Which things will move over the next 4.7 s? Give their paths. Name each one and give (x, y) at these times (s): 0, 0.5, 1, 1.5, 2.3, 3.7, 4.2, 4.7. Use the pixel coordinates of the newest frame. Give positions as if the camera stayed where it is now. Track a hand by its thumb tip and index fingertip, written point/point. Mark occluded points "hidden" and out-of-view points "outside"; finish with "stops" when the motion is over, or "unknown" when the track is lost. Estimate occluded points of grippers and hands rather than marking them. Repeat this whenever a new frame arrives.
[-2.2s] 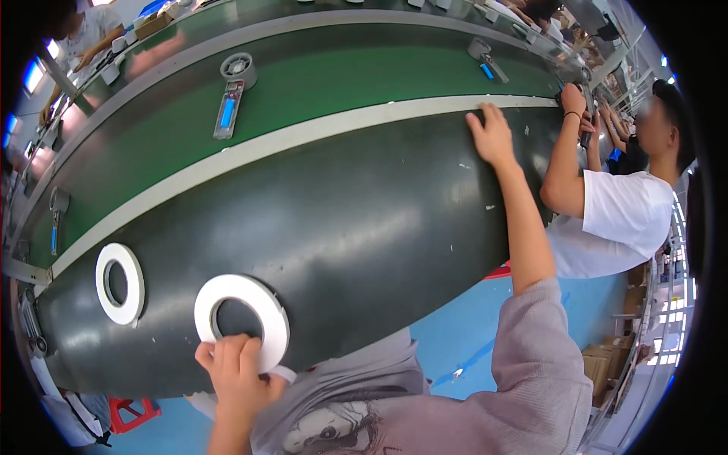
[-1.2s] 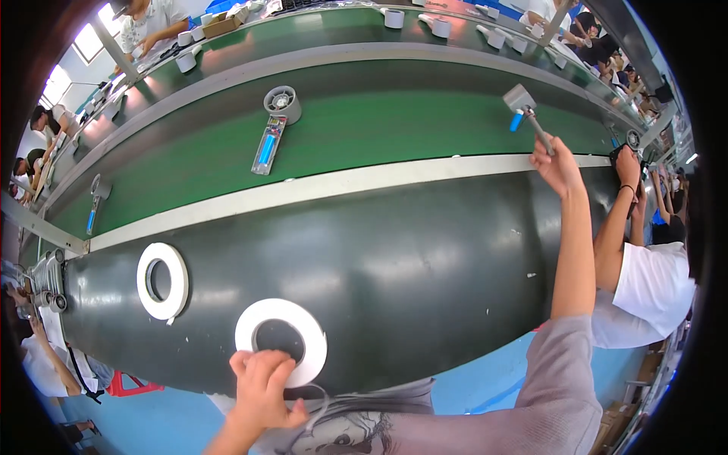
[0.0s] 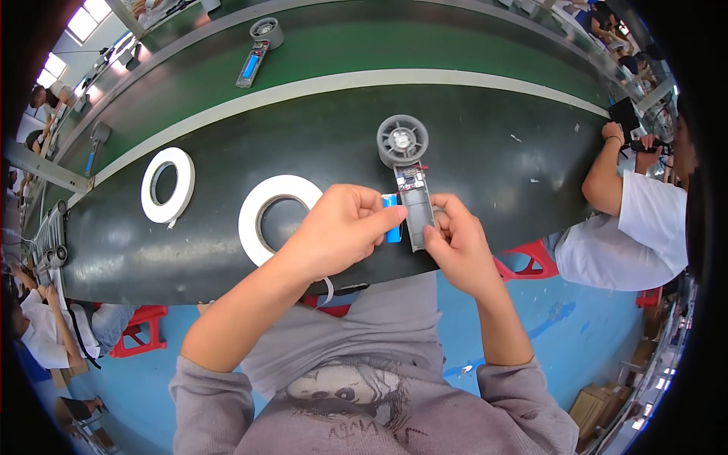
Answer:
white tape roll with loose backing strip: (284, 222) (284, 222) (284, 222) (320, 231) (333, 232) (287, 221) stops
gray handheld fan with wired blue battery: (411, 177) (395, 194) (397, 193) (390, 192) (392, 189) (390, 197) stops
left hand: (402, 210)/(381, 235) (396, 219)/(379, 248) (298, 259)/(297, 242) (319, 293)/(318, 264) (342, 295)/(338, 264) (394, 181)/(385, 139) (403, 191)/(397, 148) (404, 192)/(397, 148)
right hand: (421, 236)/(418, 209) (398, 259)/(394, 243) (390, 264)/(387, 211) (386, 270)/(381, 213) (391, 261)/(390, 206) (409, 264)/(399, 211) (413, 263)/(406, 226) (424, 262)/(413, 226)

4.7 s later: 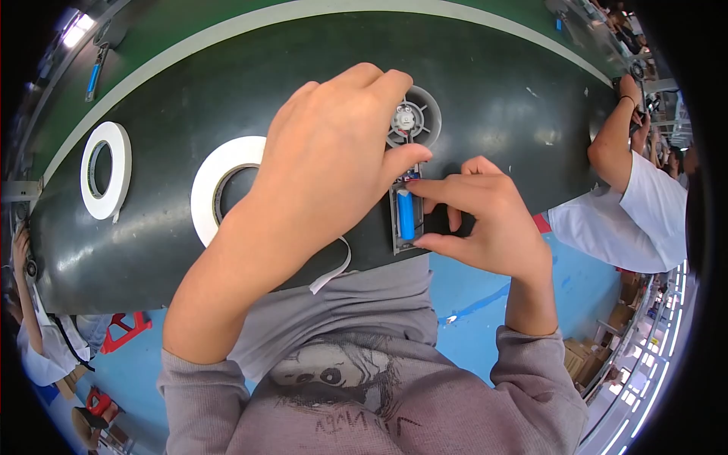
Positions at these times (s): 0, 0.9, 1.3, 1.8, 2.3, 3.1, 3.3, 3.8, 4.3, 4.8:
white tape roll with loose backing strip: (247, 198) (247, 198) (261, 199) (234, 170) (236, 183) (258, 207) (259, 199) (287, 173) stops
gray handheld fan with wired blue battery: (407, 171) (405, 164) outside outside stops
gray handheld fan with wired blue battery: (563, 18) (563, 18) (563, 18) (563, 18) (563, 18) (545, 9) outside (582, 122) (578, 130) (591, 119)
left hand: (410, 153)/(403, 93) (378, 142)/(363, 67) (278, 265)/(264, 226) (273, 235)/(245, 210) (266, 251)/(245, 219) (289, 272)/(275, 239) (290, 264)/(280, 234) (466, 173)/(463, 157) (482, 130)/(456, 157) (495, 127)/(465, 153)
right hand: (430, 239)/(418, 196) (403, 203)/(401, 167) (333, 8)/(333, 9) (314, 89)/(312, 112) (364, 275)/(361, 263) (540, 22)/(538, 21) (540, 25)/(539, 26) (499, 169)/(478, 162) (483, 175)/(496, 152) (478, 188)/(491, 142)

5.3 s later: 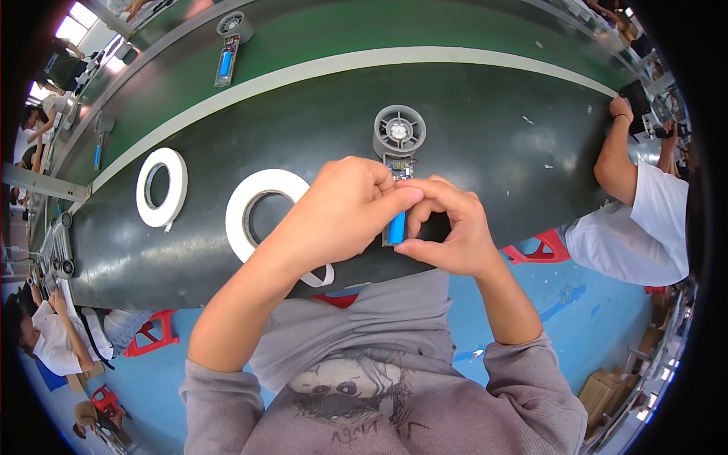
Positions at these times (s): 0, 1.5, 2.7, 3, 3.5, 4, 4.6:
white tape roll with loose backing strip: (273, 220) (332, 230) (336, 236) (336, 236) (336, 236) (336, 236) (346, 225)
gray handheld fan with wired blue battery: (398, 168) (411, 159) (418, 164) (420, 166) (426, 169) (439, 170) (390, 10)
left hand: (414, 191)/(386, 214) (355, 287)/(349, 253) (424, 149)/(417, 125) (426, 152)/(423, 127) (430, 153)/(427, 128) (428, 151)/(430, 112) (348, 285)/(343, 247)
right hand: (404, 243)/(396, 186) (405, 246)/(394, 187) (451, 239)/(440, 197) (446, 239)/(438, 201) (452, 217)/(454, 181) (440, 214)/(436, 189) (391, 30)/(410, 19)

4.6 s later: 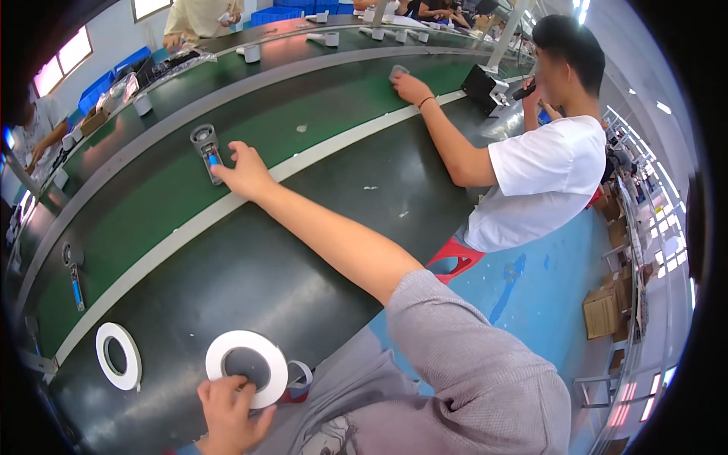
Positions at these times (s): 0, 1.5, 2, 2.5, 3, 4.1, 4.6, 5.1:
white tape roll with loose backing strip: (246, 367) (328, 277) (326, 260) (314, 270) (261, 319) (285, 322) (287, 320) (281, 328)
gray handheld fan with wired blue battery: (209, 152) (194, 197) stops
gray handheld fan with wired blue battery: (400, 77) (402, 72) (390, 65) (363, 129) (360, 196) (366, 188) stops
left hand: (273, 412)/(250, 388) (359, 308)/(346, 288) (359, 294)/(342, 276) (350, 308)/(336, 291) (306, 348)/(287, 337) (332, 346)/(310, 339) (330, 348)/(309, 339) (314, 313)/(310, 289)
right hand: (219, 169)/(233, 147) (409, 92)/(419, 80) (384, 79)/(393, 73) (372, 159)/(366, 139) (383, 222)/(379, 189) (382, 271)/(362, 246) (390, 344)/(388, 338) (386, 203)/(381, 187)

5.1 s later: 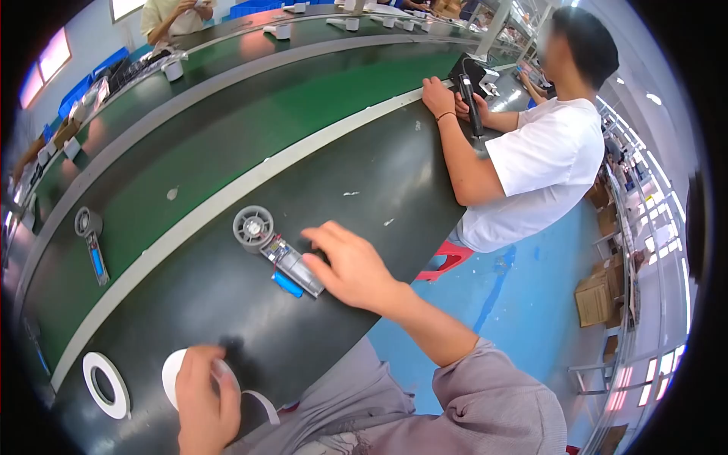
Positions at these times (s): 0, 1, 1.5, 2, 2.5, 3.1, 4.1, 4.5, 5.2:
white tape roll with loose backing strip: (200, 380) (207, 380) (207, 380) (207, 380) (223, 367) (243, 338) (254, 356) stops
gray handheld fan with wired blue battery: (275, 249) (274, 276) (266, 281) (271, 276) (283, 271) (280, 272) (304, 265) (315, 269) (317, 271)
left hand: (225, 375)/(222, 350) (261, 289)/(271, 320) (254, 289)/(263, 322) (255, 306)/(253, 322) (261, 404)/(240, 387) (277, 381)/(260, 361) (266, 259)/(236, 233) (284, 265)/(261, 232) (281, 267)/(259, 235)
right hand: (314, 258)/(311, 238) (298, 308)/(283, 290) (295, 333)/(276, 317) (301, 333)/(268, 295) (311, 329)/(273, 299) (307, 332)/(271, 299) (323, 318)/(291, 281) (332, 305)/(304, 288) (314, 298)/(300, 270)

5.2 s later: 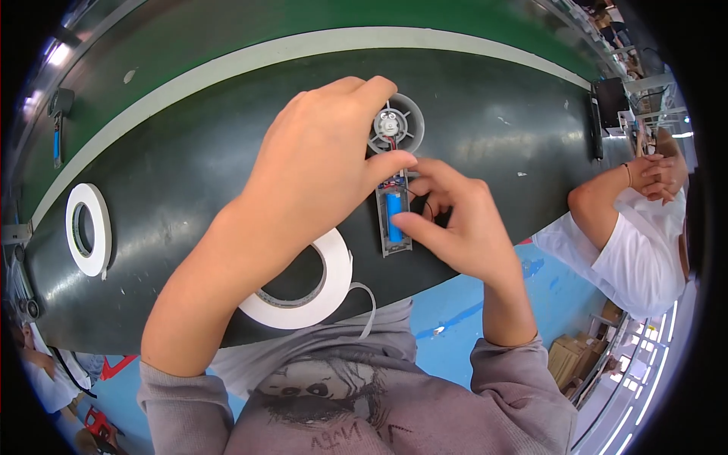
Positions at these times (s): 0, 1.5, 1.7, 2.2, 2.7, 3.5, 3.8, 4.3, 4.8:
gray handheld fan with wired blue battery: (394, 175) (215, 39) stops
left hand: (393, 157)/(388, 98) (190, 140)/(190, 136) (194, 140)/(195, 136) (198, 138)/(200, 135) (207, 128)/(207, 119) (219, 117)/(221, 115) (227, 110)/(229, 108) (237, 102)/(240, 102) (232, 112)/(235, 113)
right hand: (408, 216)/(408, 171) (317, 8)/(323, 1) (318, 9)/(324, 3) (316, 9)/(321, 6) (323, 9)/(324, 6) (415, 62)/(416, 57) (419, 70)/(421, 65) (440, 167)/(471, 141) (424, 134)/(452, 96)

